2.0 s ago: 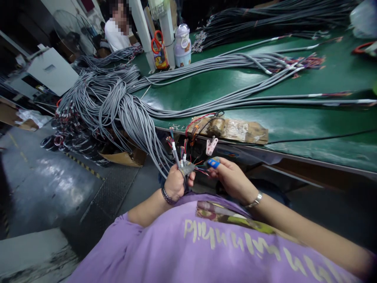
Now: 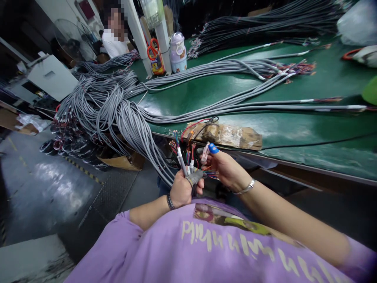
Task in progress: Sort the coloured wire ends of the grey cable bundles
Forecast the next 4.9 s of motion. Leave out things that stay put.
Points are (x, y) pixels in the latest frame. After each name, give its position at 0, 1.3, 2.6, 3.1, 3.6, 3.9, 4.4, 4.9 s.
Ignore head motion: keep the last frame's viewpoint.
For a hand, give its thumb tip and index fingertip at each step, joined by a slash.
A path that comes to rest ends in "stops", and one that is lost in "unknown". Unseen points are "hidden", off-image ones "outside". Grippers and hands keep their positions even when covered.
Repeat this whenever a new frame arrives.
left hand: (202, 169)/(197, 174) (205, 169)/(201, 175) (196, 164)/(192, 169) (201, 166)/(198, 172) (199, 169)/(196, 174) stops

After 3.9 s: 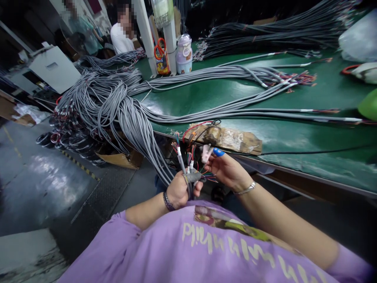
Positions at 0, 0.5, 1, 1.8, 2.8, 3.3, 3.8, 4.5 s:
right hand: (212, 149)/(207, 153) (208, 153)/(205, 155) (209, 146)/(205, 155) (213, 146)/(205, 154) (214, 148)/(206, 159) (210, 146)/(203, 152) (217, 159)/(206, 168) (202, 175)/(208, 179)

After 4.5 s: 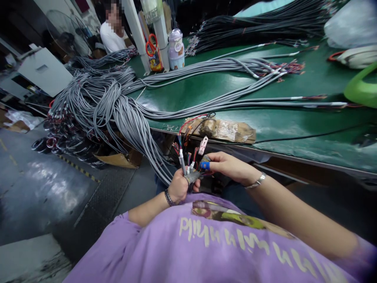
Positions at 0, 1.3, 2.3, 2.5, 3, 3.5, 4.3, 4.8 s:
bunch of grey cables with coloured wire ends: (185, 171) (179, 167) (176, 168) (176, 168) (176, 168) (176, 168) (173, 168) (181, 161)
left hand: (201, 171)/(195, 175) (195, 165)/(192, 169) (190, 164)/(189, 168) (189, 164)/(189, 168) (190, 163)/(189, 168) (191, 165)/(189, 169) (186, 162)/(186, 166) (197, 162)/(194, 166)
right hand: (200, 167)/(206, 170) (194, 162)/(199, 166) (188, 160)/(193, 166) (190, 161)/(193, 165) (189, 160)/(194, 165) (190, 161)/(194, 166) (191, 171)/(197, 174) (204, 143)/(200, 152)

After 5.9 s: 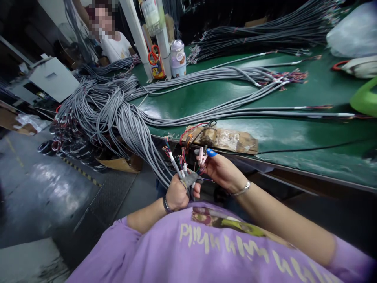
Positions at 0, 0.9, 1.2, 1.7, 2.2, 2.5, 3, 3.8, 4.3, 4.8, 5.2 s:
right hand: (206, 148)/(200, 156) (211, 145)/(201, 155) (205, 148)/(199, 154) (208, 146)/(201, 155) (216, 149)/(200, 161) (203, 176)/(204, 177) (197, 173)/(203, 177) (210, 148)/(205, 161) (209, 145)/(201, 155) (206, 150)/(201, 155) (198, 173)/(202, 176)

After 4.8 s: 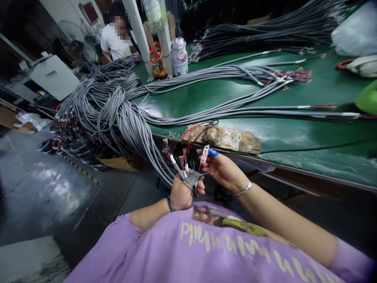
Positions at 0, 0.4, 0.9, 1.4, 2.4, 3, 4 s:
right hand: (208, 149)/(203, 154) (199, 172)/(204, 175) (202, 170)/(206, 171) (198, 175)/(205, 176) (203, 167)/(208, 171) (211, 151)/(203, 162) (216, 143)/(203, 156)

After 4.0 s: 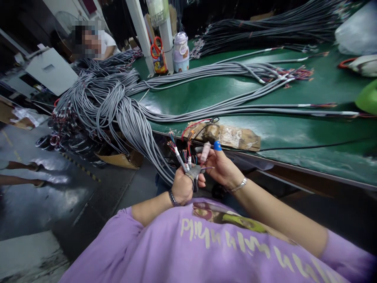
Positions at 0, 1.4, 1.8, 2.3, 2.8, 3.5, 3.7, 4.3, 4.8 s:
left hand: (201, 164)/(198, 170) (205, 165)/(203, 173) (205, 167)/(203, 175) (201, 169)/(199, 174) (198, 169)/(196, 175) (196, 168)/(196, 174) (198, 169)/(197, 176) (199, 172)/(197, 179) (197, 168)/(195, 174)
right hand: (216, 140)/(203, 153) (208, 143)/(202, 151) (214, 144)/(204, 156) (204, 172)/(207, 174) (200, 168)/(205, 173) (206, 165)/(206, 166) (198, 169)/(200, 172) (195, 169)/(200, 173) (197, 166)/(203, 172)

